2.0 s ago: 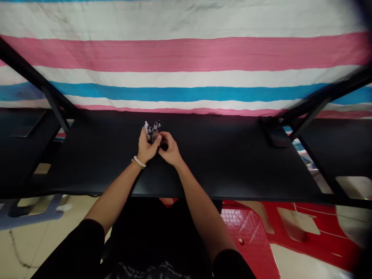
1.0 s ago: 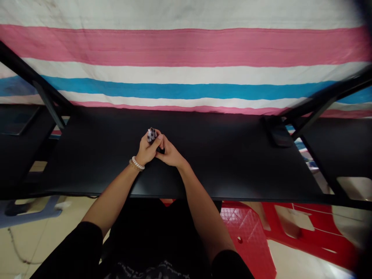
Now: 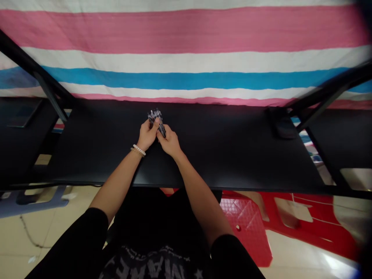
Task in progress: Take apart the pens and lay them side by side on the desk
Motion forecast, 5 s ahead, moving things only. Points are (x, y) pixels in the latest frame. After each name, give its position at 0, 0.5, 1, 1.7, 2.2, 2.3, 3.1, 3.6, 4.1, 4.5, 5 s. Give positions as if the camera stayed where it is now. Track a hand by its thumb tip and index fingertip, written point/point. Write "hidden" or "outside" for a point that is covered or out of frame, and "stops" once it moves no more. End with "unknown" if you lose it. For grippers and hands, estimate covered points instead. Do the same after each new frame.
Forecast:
bunch of pens: (157, 122) (158, 134) (157, 138) (155, 128) (157, 128) (157, 128) (158, 131) (154, 138) stops
left hand: (158, 119)/(158, 126) (157, 120)/(157, 124) (156, 121)/(155, 121) (156, 123)/(149, 114) (157, 131)/(153, 117) (155, 131)/(153, 118) (158, 133)/(156, 127) (157, 126)/(158, 125) (152, 123)/(152, 124) (149, 122)/(150, 123) (149, 121)/(149, 123)
right hand: (156, 132)/(157, 130) (154, 131)/(156, 129) (154, 131)/(157, 128) (158, 133)/(157, 130) (162, 134)/(162, 130) (162, 134)/(162, 131) (164, 134)/(163, 131) (160, 135)/(156, 128) (163, 131)/(159, 129) stops

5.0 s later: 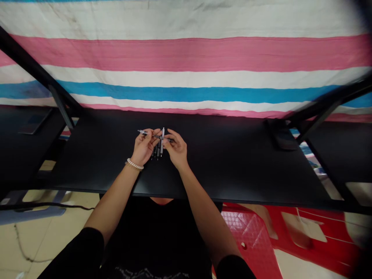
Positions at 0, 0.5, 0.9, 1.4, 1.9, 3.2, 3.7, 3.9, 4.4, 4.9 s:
dark gel pen: (153, 136) (154, 136) (154, 136) (148, 134) (152, 135) (152, 137) (140, 142) (138, 146) (133, 144) (131, 140)
left hand: (152, 130)/(152, 132) (152, 130)/(151, 131) (152, 130)/(151, 132) (144, 127)/(145, 129) (149, 128)/(149, 131) (150, 128)/(150, 131) (127, 124)/(135, 140) (123, 127)/(128, 142) (116, 126)/(123, 142) unknown
right hand: (163, 140)/(164, 136) (161, 141)/(164, 138) (163, 140)/(162, 136) (169, 137)/(167, 137) (163, 140)/(163, 139) (161, 141)/(161, 142) (163, 140)/(160, 147) (168, 136)/(163, 146) (164, 140)/(163, 148) (160, 148)/(161, 151)

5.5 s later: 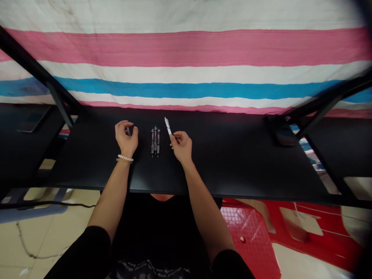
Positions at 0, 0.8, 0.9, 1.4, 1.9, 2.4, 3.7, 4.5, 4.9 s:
white pen: (169, 130) (153, 132) (153, 132) (154, 132) (153, 131) (145, 128) (151, 132) (152, 133) (136, 138)
left hand: (137, 128)/(134, 125) (149, 126)/(150, 128) (150, 126)/(150, 129) (148, 125)/(148, 127) (148, 126)/(148, 127) (137, 122)/(139, 125) (146, 124)/(146, 126) (146, 124)/(148, 127) (118, 123)/(128, 135)
right hand: (170, 135)/(172, 135) (164, 135)/(159, 136) (164, 136)/(160, 136) (163, 137)/(164, 131) (164, 136)/(164, 133) (170, 133)/(167, 133) (163, 137)/(162, 138) (161, 138)/(160, 137) (165, 136)/(162, 140)

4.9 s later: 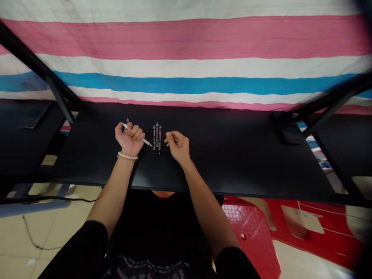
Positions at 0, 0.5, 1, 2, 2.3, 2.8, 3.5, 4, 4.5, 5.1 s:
white pen: (137, 135) (132, 134) (121, 129) (133, 125) stops
dark gel pen: (160, 137) (160, 137) (160, 135) (166, 132) (165, 123) (156, 131) stops
left hand: (118, 119)/(129, 131) (108, 121)/(122, 132) (128, 123)/(125, 121) (135, 129)/(134, 128) (138, 121)/(137, 121) (150, 123)/(151, 122) (148, 122)/(152, 125) stops
right hand: (166, 133)/(164, 137) (164, 135)/(163, 140) (158, 146)/(157, 148) (166, 136)/(168, 136) (168, 130)/(166, 129) (167, 131)/(162, 135) (164, 134)/(163, 129) (164, 135)/(164, 131) (167, 131)/(165, 128) (165, 133)/(166, 132)

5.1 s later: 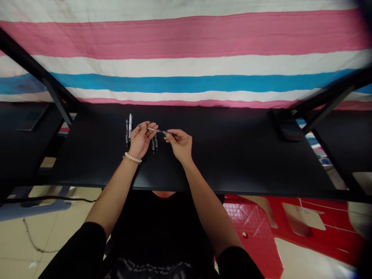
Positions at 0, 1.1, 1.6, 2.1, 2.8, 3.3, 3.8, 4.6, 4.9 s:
dark gel pen: (156, 130) (155, 132) (155, 133) (142, 141) (135, 137) (128, 132) (122, 129) stops
dark gel pen: (156, 142) (156, 142) (156, 142) (156, 142) (156, 142) (155, 135) (161, 133) (150, 129) (151, 129)
left hand: (146, 121)/(149, 123) (145, 120)/(149, 122) (146, 119)/(149, 122) (130, 121)/(133, 126) (114, 118)/(124, 124) unknown
right hand: (165, 132)/(165, 131) (166, 132)/(165, 141) (164, 132)/(165, 145) (170, 128)/(171, 138) (165, 134)/(166, 139) (156, 148)/(159, 150) (163, 143)/(162, 141) (160, 138)/(158, 136) (164, 133)/(161, 137)

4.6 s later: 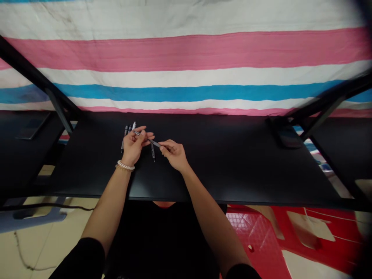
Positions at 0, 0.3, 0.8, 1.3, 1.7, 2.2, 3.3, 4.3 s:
dark gel pen: (150, 140) (151, 140) (152, 139) (152, 141) (151, 141) (153, 142) (147, 141) (134, 150)
left hand: (144, 130)/(144, 128) (148, 132)/(148, 134) (147, 130)/(148, 134) (148, 130)/(148, 134) (147, 130)/(147, 134) (148, 130)/(148, 134) (144, 129)/(145, 133) (118, 130)/(126, 136)
right hand: (159, 146)/(158, 144) (163, 141)/(160, 145) (164, 141)/(163, 139) (164, 141)/(163, 139) (165, 139)/(163, 140) (163, 142)/(164, 141) (161, 143)/(160, 150) (164, 140)/(160, 150)

